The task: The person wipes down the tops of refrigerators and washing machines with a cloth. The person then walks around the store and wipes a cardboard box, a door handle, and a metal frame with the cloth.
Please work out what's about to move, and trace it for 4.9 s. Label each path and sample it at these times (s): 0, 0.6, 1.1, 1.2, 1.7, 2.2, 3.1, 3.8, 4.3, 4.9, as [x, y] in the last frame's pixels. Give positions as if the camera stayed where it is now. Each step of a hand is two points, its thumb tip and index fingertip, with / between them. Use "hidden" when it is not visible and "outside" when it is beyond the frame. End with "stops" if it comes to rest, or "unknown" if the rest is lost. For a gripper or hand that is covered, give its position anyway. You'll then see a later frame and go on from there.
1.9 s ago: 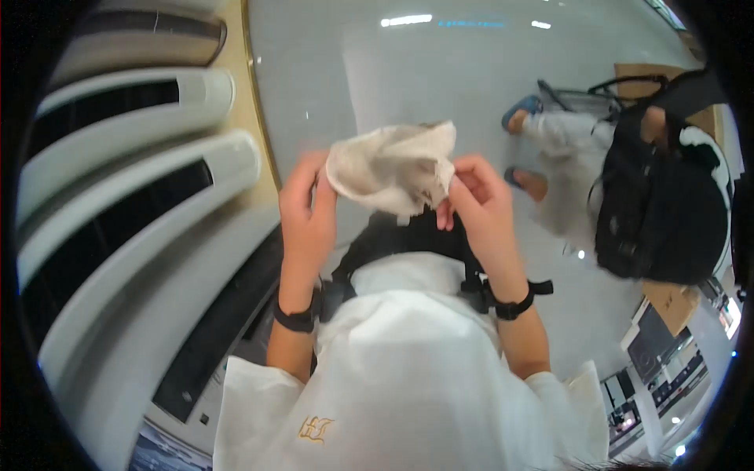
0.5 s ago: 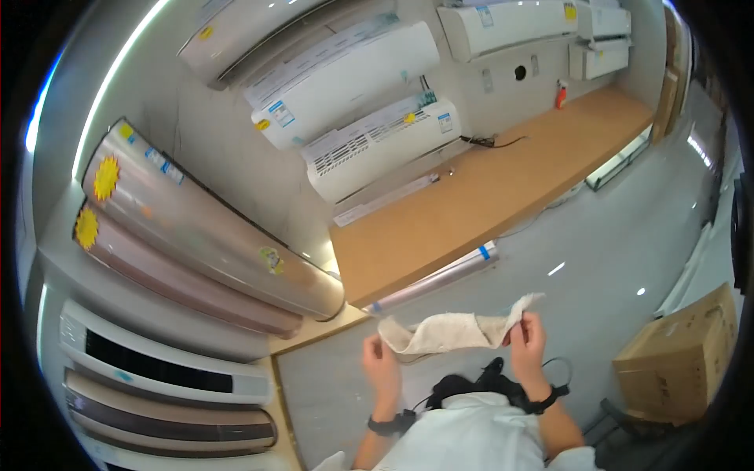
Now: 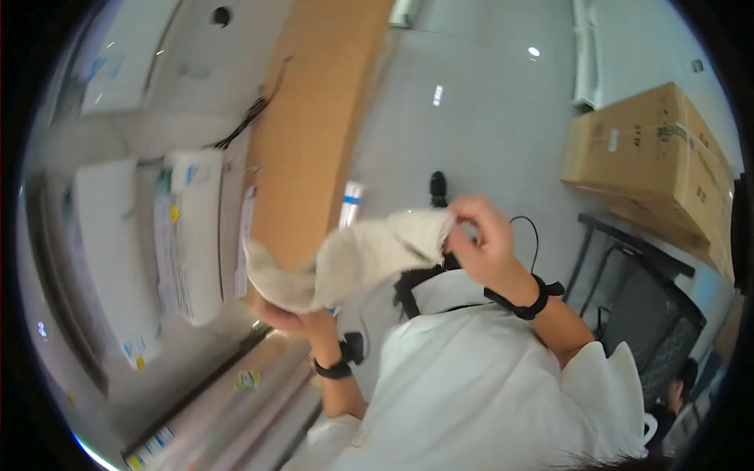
beige cleaning cloth: [351, 257] [642, 20] hidden hidden hidden hidden hidden hidden hidden hidden
left hand: [289, 288]/[271, 286] outside unknown
right hand: [448, 228]/[447, 213] [685, 77]/[683, 75] unknown

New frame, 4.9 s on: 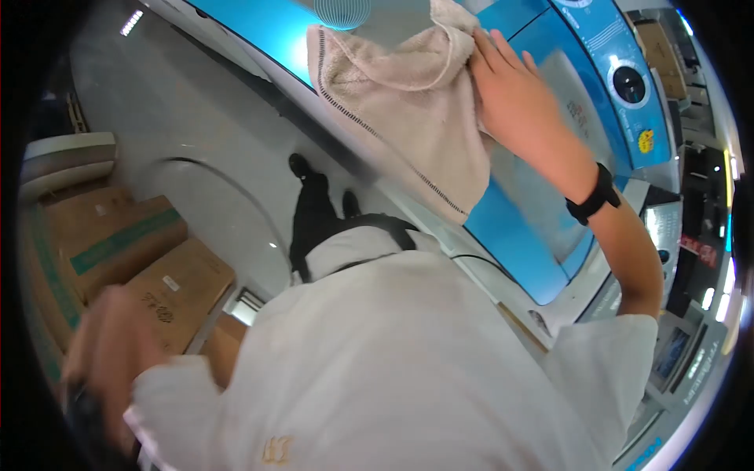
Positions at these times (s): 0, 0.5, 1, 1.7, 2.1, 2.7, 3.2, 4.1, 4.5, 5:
beige cleaning cloth: [410, 104] [369, 63] [377, 65] [401, 99] [282, 24] outside outside hidden hidden hidden
left hand: [316, 268]/[370, 190] [142, 206]/[167, 120] [315, 119]/[335, 75] [379, 88]/[394, 48] [236, 22]/[234, 1] [181, 12]/outside outside unknown
right hand: [484, 83]/[471, 39] [423, 30]/outside [456, 62]/[432, 25] [326, 287]/[327, 221] [324, 56]/[350, 12] [193, 21]/outside outside unknown

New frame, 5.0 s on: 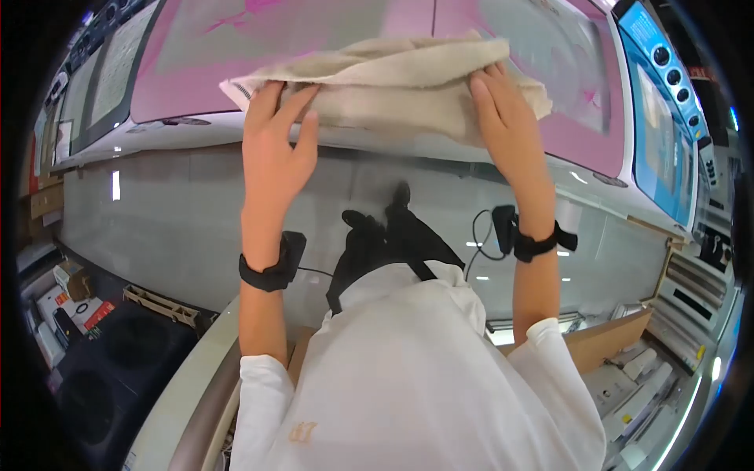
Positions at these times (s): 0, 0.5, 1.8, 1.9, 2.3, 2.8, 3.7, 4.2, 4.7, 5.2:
beige cleaning cloth: [391, 88] [491, 103] [533, 123] [532, 107] [494, 105] [394, 76] [134, 87] [104, 104] [79, 127] [69, 140]
left hand: [310, 113]/[314, 89] [617, 403]/[588, 427] [491, 100]/[469, 100] [490, 81]/[473, 71] [474, 118]/[467, 73] [387, 106]/[345, 65] [139, 111]/[128, 94] [103, 133]/[99, 119] [79, 140]/[73, 132] [66, 141]/[62, 136]
right hand: [467, 87]/[463, 64] [532, 105]/[529, 77] [586, 160]/[573, 133] [584, 128]/[573, 98] [538, 156]/[547, 115] [428, 122]/[436, 82] [149, 123]/[144, 102] [109, 141]/[107, 133] [85, 150]/[83, 136] [69, 157]/[66, 141]

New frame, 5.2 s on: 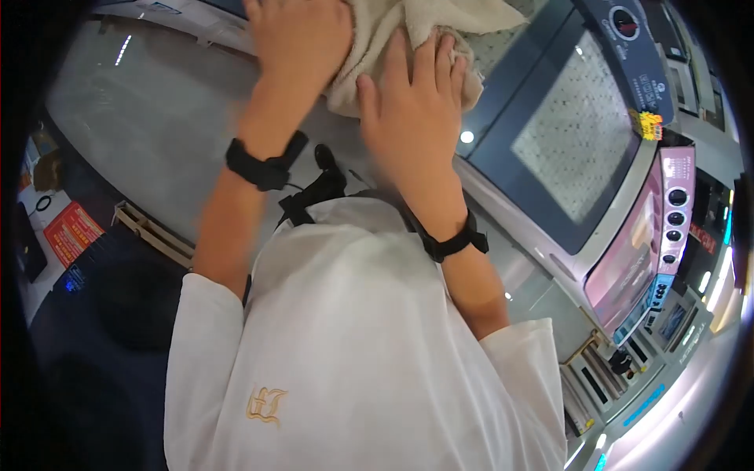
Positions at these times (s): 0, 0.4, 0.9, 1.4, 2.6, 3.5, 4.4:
beige cleaning cloth: [395, 38] [460, 66] [497, 73] hidden [509, 53] [518, 43] [500, 64]
left hand: [341, 3]/outside [420, 63]/[411, 7] [473, 91]/[476, 24] unknown
right hand: [367, 84]/[405, 40] [471, 110]/[490, 82] [520, 125]/[530, 104] unknown

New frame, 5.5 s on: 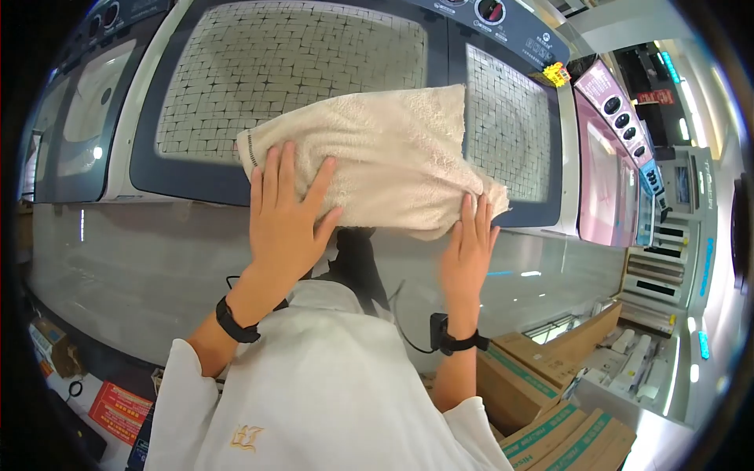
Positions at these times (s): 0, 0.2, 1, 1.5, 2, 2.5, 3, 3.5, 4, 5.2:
beige cleaning cloth: [377, 159] [389, 155] [353, 143] [340, 146] [331, 149] [348, 153] [388, 164] [466, 179] [493, 183] [505, 136]
left hand: [334, 207]/[335, 158] [357, 189]/[360, 140] [337, 178]/[342, 131] [318, 176]/[316, 129] [313, 176]/[306, 130] [331, 206]/[326, 154] [341, 213]/[353, 180] [446, 220]/[460, 197] [472, 233]/[485, 191] [505, 152]/[496, 120]
right hand: [458, 222]/[468, 194] [468, 191]/[478, 171] [393, 186]/[409, 158] [391, 184]/[408, 156] [390, 183]/[412, 153] [417, 200]/[437, 171] [457, 231]/[468, 203] [498, 228]/[501, 205] [535, 229]/[539, 207] [542, 134]/[541, 126]

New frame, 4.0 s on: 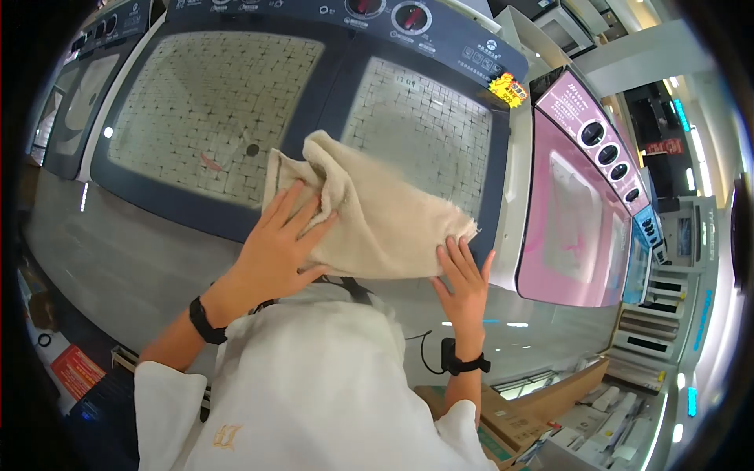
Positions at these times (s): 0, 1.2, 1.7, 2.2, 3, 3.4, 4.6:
beige cleaning cloth: [365, 212] [404, 159] [403, 161] [402, 145] [201, 176] [137, 128] [78, 115]
left hand: [322, 267]/[334, 218] [389, 176]/[390, 139] [391, 164]/[404, 130] [392, 157]/[403, 126] [200, 188]/[185, 154] [135, 137]/[126, 113] [64, 134]/[62, 130]
right hand: [439, 276]/[443, 248] [461, 156]/[468, 149] [458, 196]/[462, 192] [425, 165]/[429, 154] [244, 206]/[247, 188] [139, 138]/[149, 132] [82, 107]/[96, 90]

